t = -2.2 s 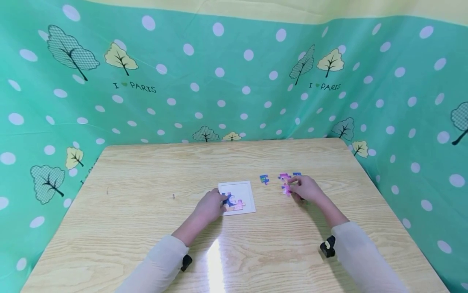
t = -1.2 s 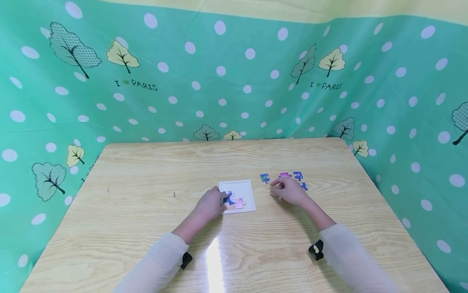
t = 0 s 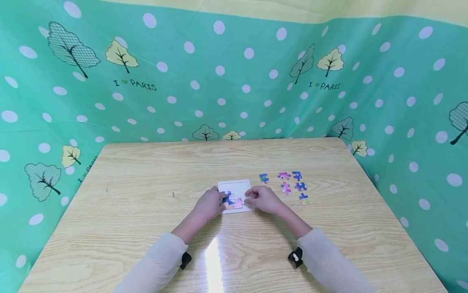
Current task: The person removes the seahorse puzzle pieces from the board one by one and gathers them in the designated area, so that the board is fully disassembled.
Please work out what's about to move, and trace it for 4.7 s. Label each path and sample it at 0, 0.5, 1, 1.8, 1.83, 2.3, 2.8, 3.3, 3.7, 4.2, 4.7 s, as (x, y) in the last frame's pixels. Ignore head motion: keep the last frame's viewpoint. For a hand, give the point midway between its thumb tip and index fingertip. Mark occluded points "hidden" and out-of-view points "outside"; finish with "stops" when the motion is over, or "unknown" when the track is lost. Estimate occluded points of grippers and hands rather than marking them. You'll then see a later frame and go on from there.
pink puzzle piece with a blue tab: (238, 204) (238, 204) (237, 203) (236, 202) (236, 202) (237, 202) (238, 202) (241, 202) (245, 201) (255, 199) (258, 199)
right hand: (242, 200) (237, 203) (236, 204) (233, 203) (233, 203) (236, 202) (238, 201) (241, 199) (245, 198) (256, 197) (259, 198)

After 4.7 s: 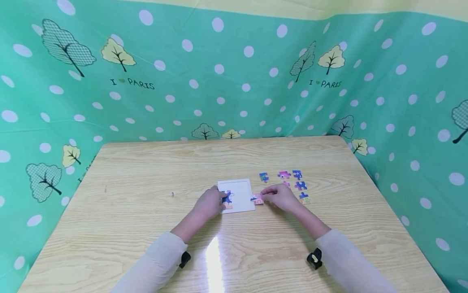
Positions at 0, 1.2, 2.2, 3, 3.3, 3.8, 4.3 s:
pink puzzle piece with a blue tab: (258, 199) (287, 202) stops
right hand: (259, 198) (290, 199) (290, 199) (288, 195) (279, 193) (261, 193) (242, 193)

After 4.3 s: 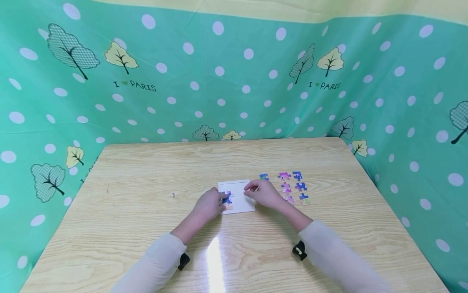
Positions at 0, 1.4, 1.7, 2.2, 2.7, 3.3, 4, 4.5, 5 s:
right hand: (242, 193) (227, 196) stops

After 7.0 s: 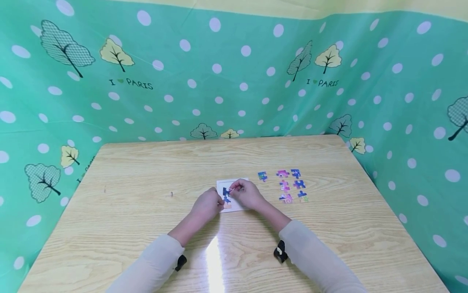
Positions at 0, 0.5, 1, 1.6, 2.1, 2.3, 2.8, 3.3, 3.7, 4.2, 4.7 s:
dark blue puzzle piece with a pink patch: (227, 191) (228, 192) (239, 189) (258, 190) (265, 190) stops
right hand: (227, 194) (228, 192) (239, 187) (258, 188) (265, 189) stops

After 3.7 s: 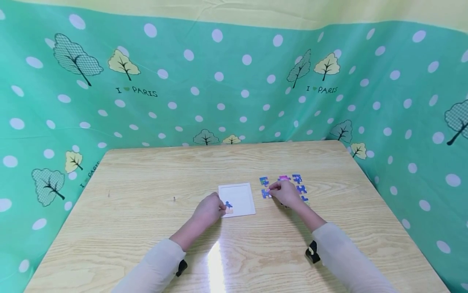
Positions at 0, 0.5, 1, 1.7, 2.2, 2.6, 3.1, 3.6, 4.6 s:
right hand: (267, 192) (268, 192) (268, 193) (258, 191) (236, 200) (226, 207) stops

